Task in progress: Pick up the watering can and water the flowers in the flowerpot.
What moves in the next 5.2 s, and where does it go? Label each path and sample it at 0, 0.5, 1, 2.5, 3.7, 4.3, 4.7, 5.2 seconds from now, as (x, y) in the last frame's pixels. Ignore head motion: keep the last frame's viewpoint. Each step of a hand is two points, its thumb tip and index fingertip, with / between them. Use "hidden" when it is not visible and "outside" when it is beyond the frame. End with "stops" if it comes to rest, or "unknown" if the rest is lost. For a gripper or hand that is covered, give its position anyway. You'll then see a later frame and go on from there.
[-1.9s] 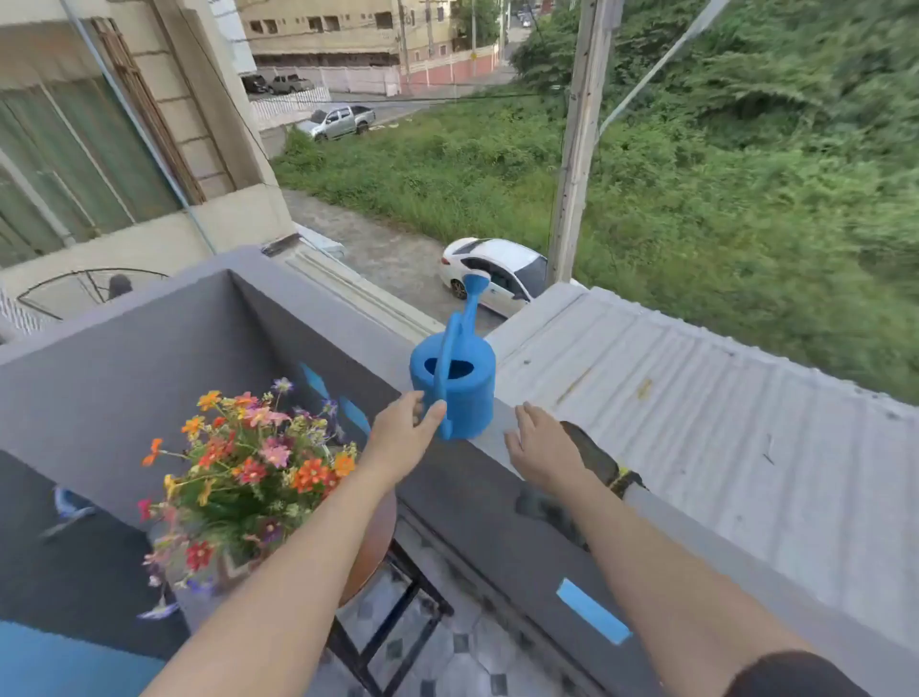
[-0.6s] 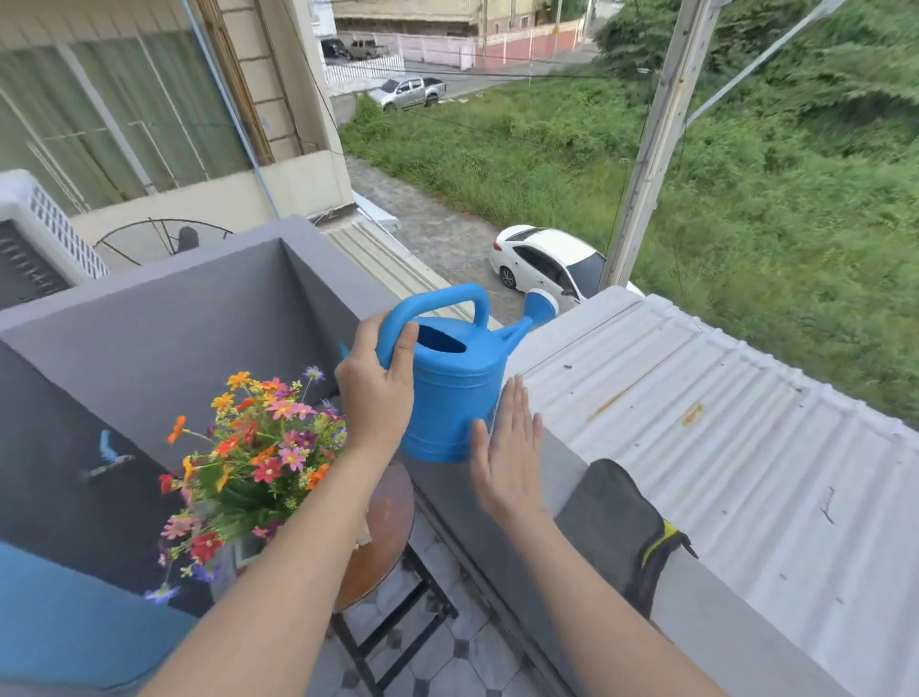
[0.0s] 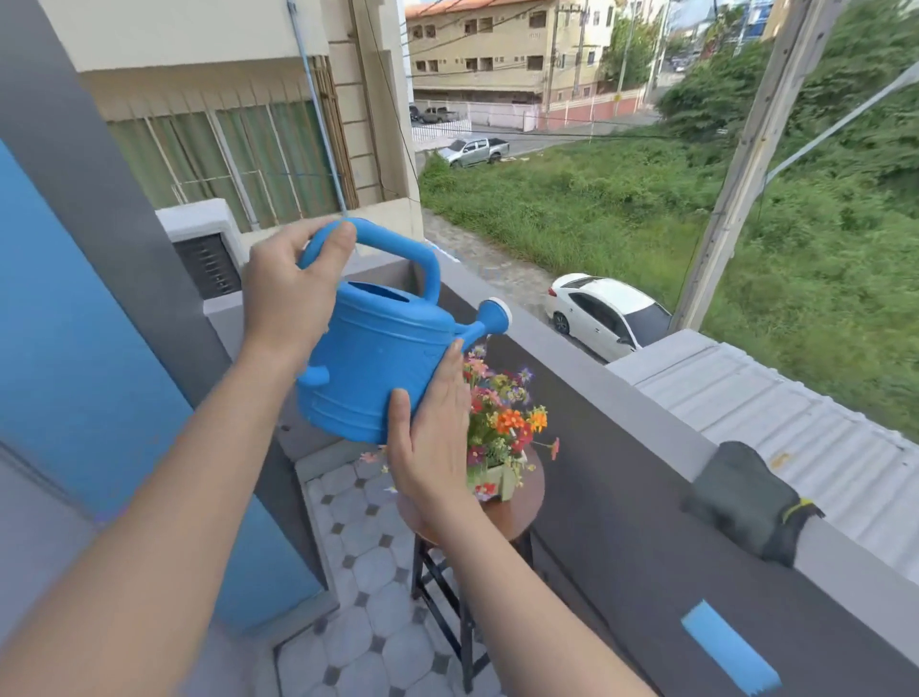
blue watering can: (376, 352) (229, 394) (265, 374) (281, 365) (291, 364) (318, 368) (301, 358) (313, 356)
left hand: (340, 218)/(351, 227) (256, 227)/(261, 237) (288, 202)/(289, 213) (268, 176)/(271, 192) (334, 177)/(330, 194) (373, 187)/(367, 205) (357, 183)/(349, 196) (356, 180)/(353, 197)
right hand: (392, 388)/(447, 343) (228, 444)/(339, 392) (272, 424)/(365, 371) (314, 399)/(385, 341) (322, 407)/(394, 351) (333, 419)/(413, 364) (322, 411)/(394, 347) (327, 405)/(405, 346)

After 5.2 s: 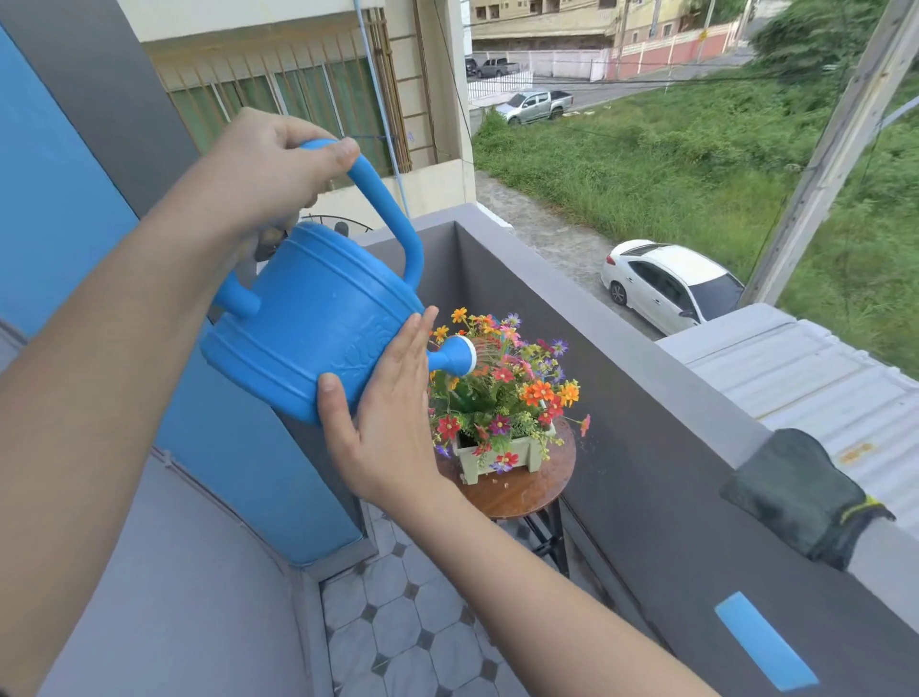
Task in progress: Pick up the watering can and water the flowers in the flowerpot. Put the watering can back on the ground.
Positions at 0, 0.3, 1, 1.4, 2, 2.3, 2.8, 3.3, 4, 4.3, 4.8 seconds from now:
blue watering can: (316, 319) (290, 332) (308, 325) (315, 357) (326, 375) (368, 377) (342, 417) (253, 518) (358, 639) (374, 635) (375, 631)
left hand: (357, 132)/(358, 151) (349, 163)/(347, 180) (337, 162)/(340, 172) (363, 182)/(367, 199) (367, 208)/(373, 222) (327, 215)/(342, 236) (218, 359)/(229, 369) (156, 519)/(172, 537) (348, 653)/(355, 671) (366, 650)/(371, 666) (363, 660)/(355, 654)
right hand: (325, 369)/(414, 312) (312, 388)/(391, 329) (336, 384)/(400, 314) (333, 415)/(412, 339) (378, 432)/(430, 358) (408, 402)/(457, 336) (347, 442)/(391, 374) (258, 546)/(290, 481) (372, 648)/(373, 608) (387, 649)/(387, 613) (385, 647)/(384, 612)

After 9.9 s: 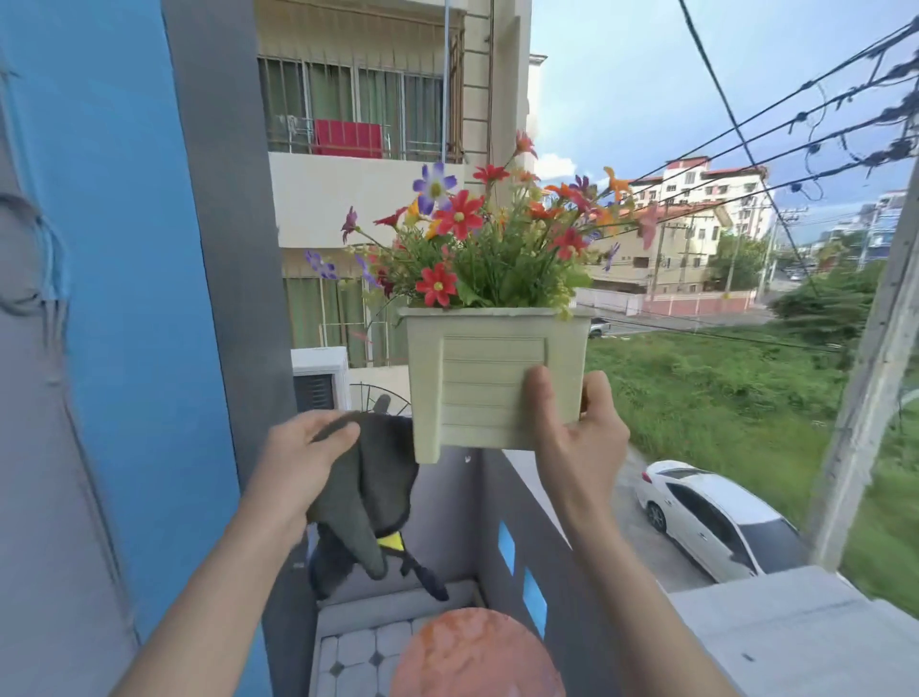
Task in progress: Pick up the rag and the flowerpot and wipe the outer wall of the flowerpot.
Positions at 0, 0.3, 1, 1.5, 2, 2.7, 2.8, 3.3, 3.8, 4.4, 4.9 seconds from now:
dark gray rag: (366, 496) (353, 353) (450, 374) (458, 355) (432, 332) (403, 380) (398, 387) (410, 410) (427, 398) (381, 409) (338, 421)
pale green flowerpot with colorful flowers: (495, 319) (499, 314) (496, 282) (502, 264) (504, 252) (527, 259) (525, 260) (531, 298) (538, 302) (507, 293) (438, 281)
left hand: (357, 421)/(357, 410) (432, 364)/(429, 338) (500, 376)/(470, 301) (515, 361)/(508, 284) (451, 322)/(408, 258) unknown
right hand: (544, 373)/(567, 415) (541, 371)/(561, 414) (543, 353)/(572, 401) (553, 345)/(579, 398) (551, 332)/(572, 382) (589, 331)/(570, 339) (590, 335)/(571, 336) (595, 370)/(573, 370) (603, 366)/(581, 364) (606, 341)/(565, 342) (559, 323)/(544, 369)

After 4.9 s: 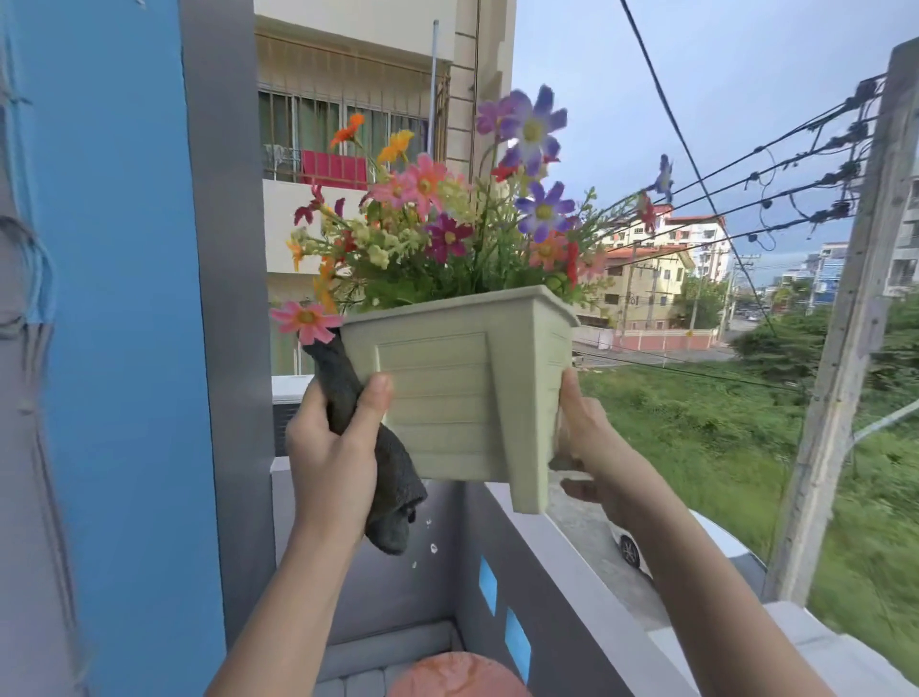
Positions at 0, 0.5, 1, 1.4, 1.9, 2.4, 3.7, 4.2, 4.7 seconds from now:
dark gray rag: (376, 460) (381, 439) (430, 429) (451, 433) (492, 471) (466, 466) (467, 457) (500, 463) (473, 460)
pale green flowerpot with colorful flowers: (459, 323) (455, 343) (512, 321) (540, 314) (535, 335) (548, 345) (542, 400) (544, 391) (538, 367)
left hand: (383, 376)/(375, 403) (398, 388)/(375, 384) (456, 448)/(445, 418) (466, 471)/(476, 441) (471, 516)/(517, 486) (476, 491)/(472, 446) (470, 435)/(468, 401) (490, 448)/(489, 420) (466, 462)/(464, 442)
right hand: (567, 364)/(547, 407) (498, 427)/(497, 392) (554, 402)/(546, 378) (577, 399)/(572, 374) (573, 416)/(576, 383) (593, 429)/(577, 413) (605, 473)/(558, 463) (605, 464)/(564, 458) (608, 454)/(567, 441)

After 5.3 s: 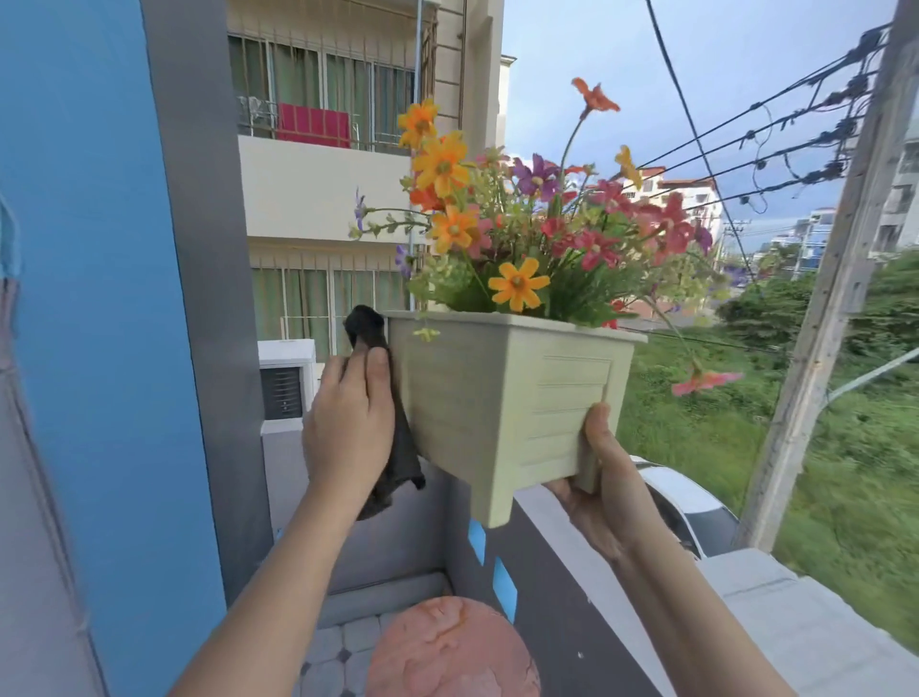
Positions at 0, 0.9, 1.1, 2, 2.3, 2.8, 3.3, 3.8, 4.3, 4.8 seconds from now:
dark gray rag: (388, 424) (382, 464) (387, 457) (407, 334) (420, 315) (404, 337) (408, 409) (435, 439) (398, 298) (394, 311)
pale green flowerpot with colorful flowers: (513, 328) (449, 306) (453, 311) (491, 327) (495, 319) (465, 330) (482, 307) (513, 295) (501, 305) (498, 320)
left hand: (383, 350)/(384, 365) (392, 363)/(381, 394) (397, 369)/(383, 381) (435, 336)/(444, 308) (449, 312)/(463, 293) (465, 339)/(477, 313) (424, 456)/(426, 412) (450, 475)/(461, 432) (415, 343)/(395, 289) (396, 334)/(405, 275)
right hand: (602, 413)/(545, 404) (547, 378)/(507, 356) (526, 379)/(497, 357) (532, 413)/(527, 386) (525, 401)/(524, 370) (497, 414)/(496, 384) (525, 397)/(518, 369) (552, 387)/(543, 361) (569, 399)/(523, 380) (574, 423)/(516, 393)

